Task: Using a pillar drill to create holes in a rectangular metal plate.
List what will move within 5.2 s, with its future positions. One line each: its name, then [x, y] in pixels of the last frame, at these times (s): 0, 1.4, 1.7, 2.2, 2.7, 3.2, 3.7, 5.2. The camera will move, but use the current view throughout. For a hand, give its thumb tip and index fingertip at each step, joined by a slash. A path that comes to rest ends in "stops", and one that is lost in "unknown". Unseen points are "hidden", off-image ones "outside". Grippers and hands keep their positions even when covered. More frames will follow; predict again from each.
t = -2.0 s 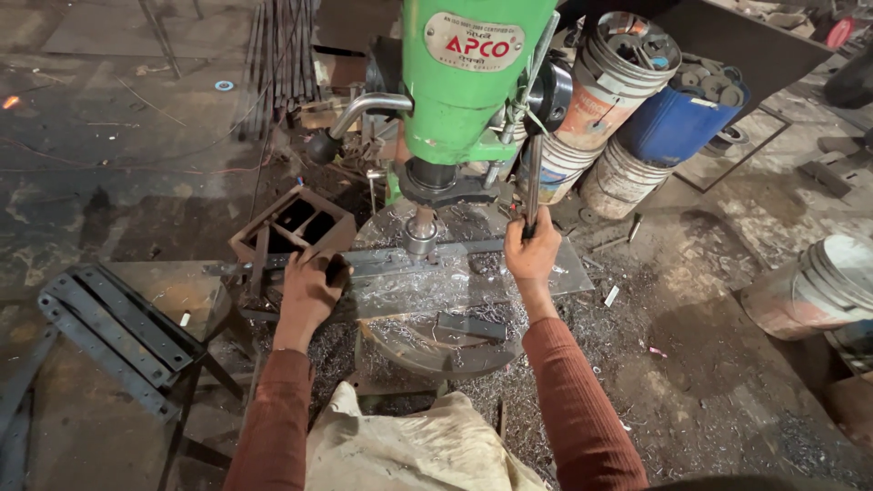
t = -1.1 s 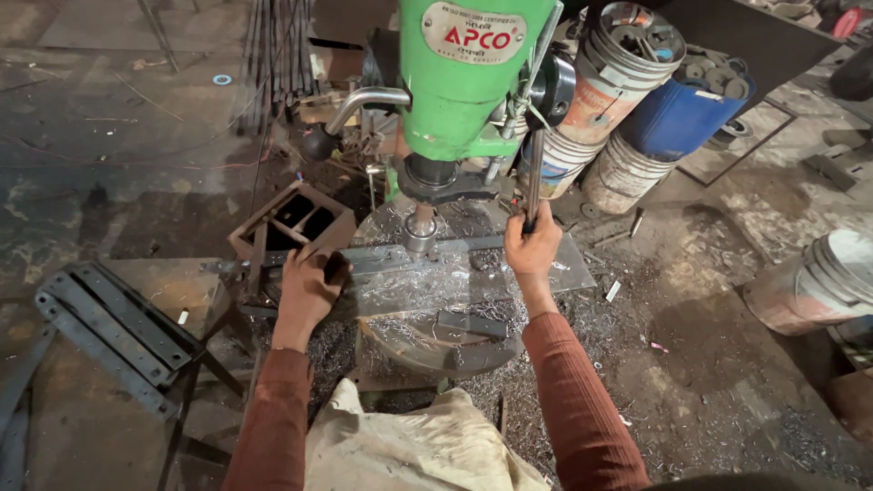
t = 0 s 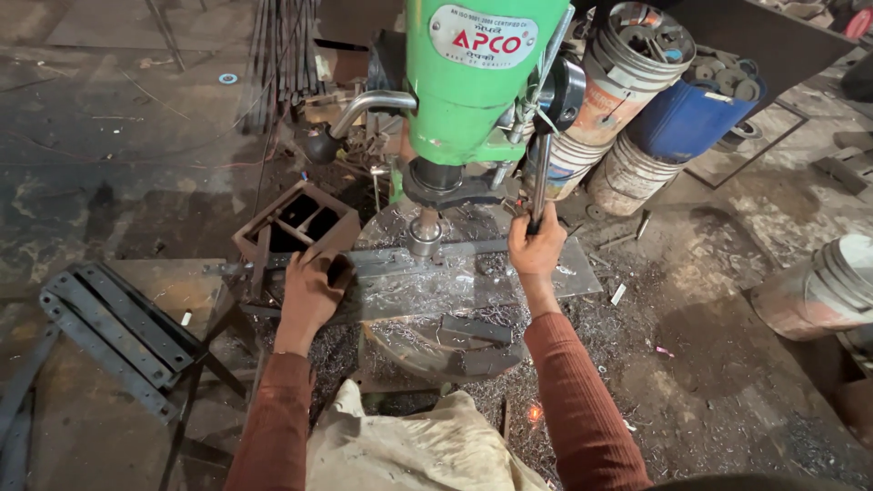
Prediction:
flat rectangular metal plate: [367, 266] [366, 266] [365, 267] [364, 266] [361, 267] [362, 265] [366, 269] [365, 297]
steel drill feed lever with black grip: [540, 184] [539, 183] [538, 182] [534, 176] [532, 179] [555, 201] stops
left hand: [349, 272]/[340, 258] [350, 272]/[339, 265] [348, 275]/[337, 264] [347, 272]/[333, 261] [345, 269]/[335, 264] [341, 265]/[330, 264] [353, 277]/[350, 268] [331, 327]/[329, 292]
right hand: [525, 210]/[531, 218] [523, 207]/[530, 215] [521, 206]/[529, 217] [519, 193]/[521, 193] [518, 200]/[521, 201] [549, 241]/[554, 244] [546, 240]/[552, 237] [542, 240]/[549, 249]

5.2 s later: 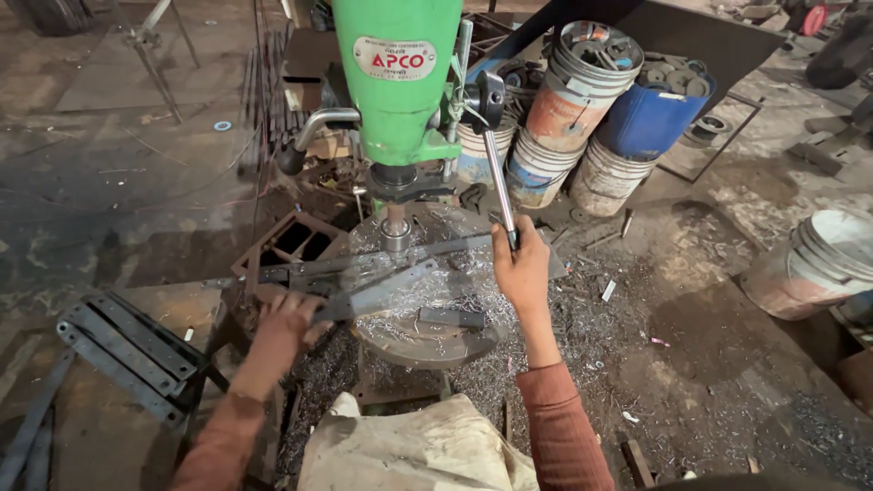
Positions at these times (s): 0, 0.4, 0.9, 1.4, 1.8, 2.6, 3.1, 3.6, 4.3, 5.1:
flat rectangular metal plate: [357, 300] [365, 324] [385, 322] [403, 338] [466, 313] [435, 333] [395, 331] [401, 343] [394, 332] [368, 330]
left hand: [328, 328]/[324, 298] [322, 382]/[319, 357] [413, 363]/[383, 326] [423, 379]/[400, 347] [480, 334]/[455, 308] [437, 359]/[427, 338] [409, 361]/[393, 328] [409, 378]/[391, 342] [403, 359]/[393, 329] [371, 360]/[362, 327]

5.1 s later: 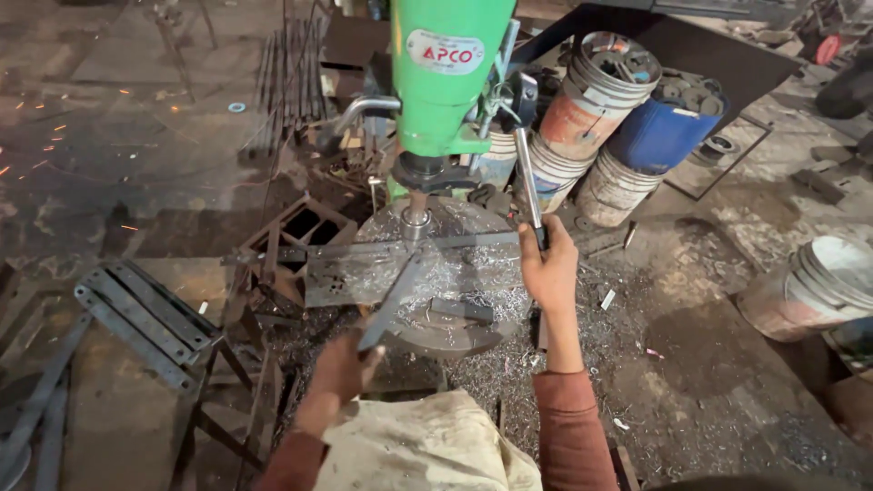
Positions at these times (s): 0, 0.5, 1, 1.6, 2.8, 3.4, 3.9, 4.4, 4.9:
flat rectangular metal plate: [382, 318] [359, 277] [379, 260] [390, 252] stops
left hand: [383, 347]/[376, 314] [350, 285]/[349, 266] [373, 264]/[369, 255] [374, 267]/[355, 248] stops
right hand: [526, 223]/[532, 227] [529, 225]/[534, 224] [527, 224]/[532, 228] [530, 221]/[534, 228] [518, 222]/[518, 228] [515, 217]/[518, 219] stops

